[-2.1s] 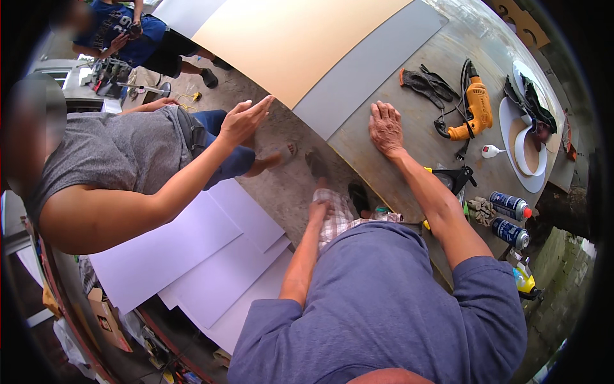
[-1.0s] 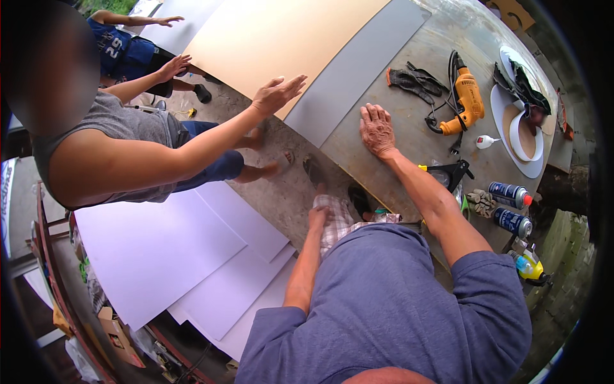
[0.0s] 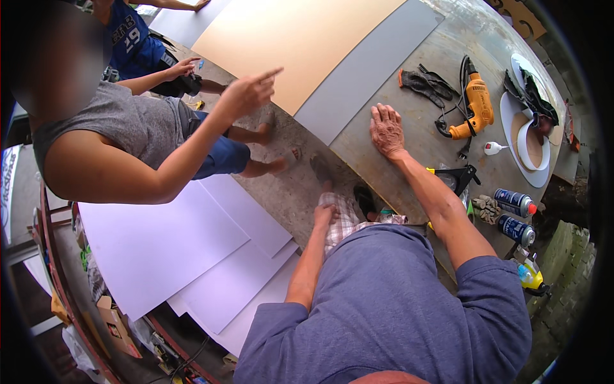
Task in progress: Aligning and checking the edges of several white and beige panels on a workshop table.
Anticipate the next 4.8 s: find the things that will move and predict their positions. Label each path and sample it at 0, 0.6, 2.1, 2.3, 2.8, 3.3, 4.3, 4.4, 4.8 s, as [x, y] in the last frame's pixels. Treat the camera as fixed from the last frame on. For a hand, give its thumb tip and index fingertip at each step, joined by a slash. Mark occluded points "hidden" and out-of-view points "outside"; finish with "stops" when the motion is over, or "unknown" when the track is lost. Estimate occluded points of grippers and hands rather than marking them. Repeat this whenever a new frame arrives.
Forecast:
left hand: [335, 206]/[337, 205] [334, 206]/[337, 206] [334, 206]/[337, 206] [333, 198]/[336, 199] [334, 205]/[337, 204] [334, 204]/[337, 205] [327, 191]/[339, 179] [304, 210]/[333, 183] [117, 318]/[139, 350]

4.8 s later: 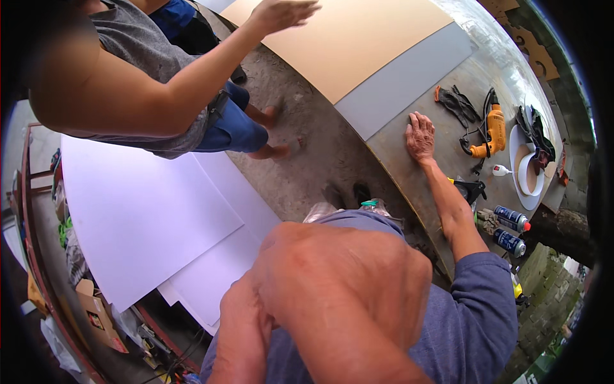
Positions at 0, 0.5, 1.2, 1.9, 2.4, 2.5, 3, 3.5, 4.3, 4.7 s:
large beige panel: [345, 40] [345, 40] [345, 40] [345, 40] [345, 40] [345, 40] [345, 40] [341, 36] [369, 16] [368, 16]
left hand: [228, 376]/outside [197, 371]/outside [373, 170]/[371, 171] [335, 137]/[336, 141] [322, 111]/[325, 108] [323, 114]/[328, 111] [328, 124]/[326, 121] [329, 104]/[324, 106] stops

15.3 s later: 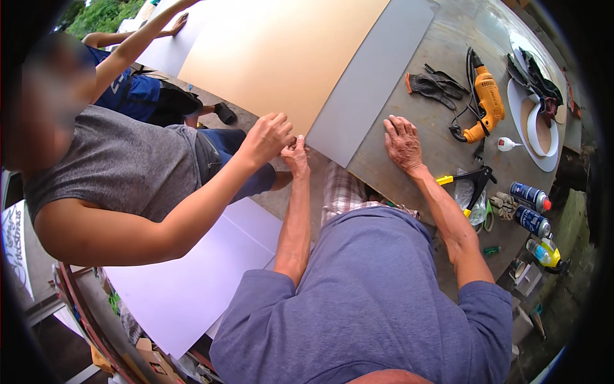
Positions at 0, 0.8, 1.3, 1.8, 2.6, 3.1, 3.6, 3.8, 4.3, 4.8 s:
large beige panel: [280, 53] [286, 53] [285, 56] [288, 60] [279, 67] [281, 61] [271, 51] [273, 52] stops
left hand: [301, 136]/[296, 138] [300, 135]/[296, 139] [302, 135]/[297, 131] [306, 139]/[303, 131] [306, 135]/[300, 128] [307, 135]/[301, 129] stops

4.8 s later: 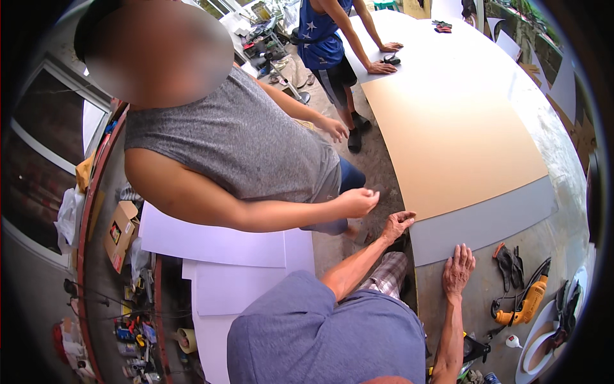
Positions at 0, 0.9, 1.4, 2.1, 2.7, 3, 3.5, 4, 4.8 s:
large beige panel: [447, 146] [440, 165] [435, 171] [436, 168] [438, 157] [440, 157] [442, 156] [450, 149] [459, 142]
left hand: [414, 219]/[415, 214] [409, 218]/[415, 208] [410, 218]/[414, 211] [410, 218]/[414, 213] [413, 216]/[415, 213] [412, 216]/[415, 213] [412, 206]/[424, 209] [418, 212]/[417, 210] [396, 198]/[387, 190]
right hand: [453, 259]/[461, 246] [422, 233]/[422, 218] [430, 225]/[420, 217] [434, 223]/[421, 219] [429, 226]/[419, 221] stops

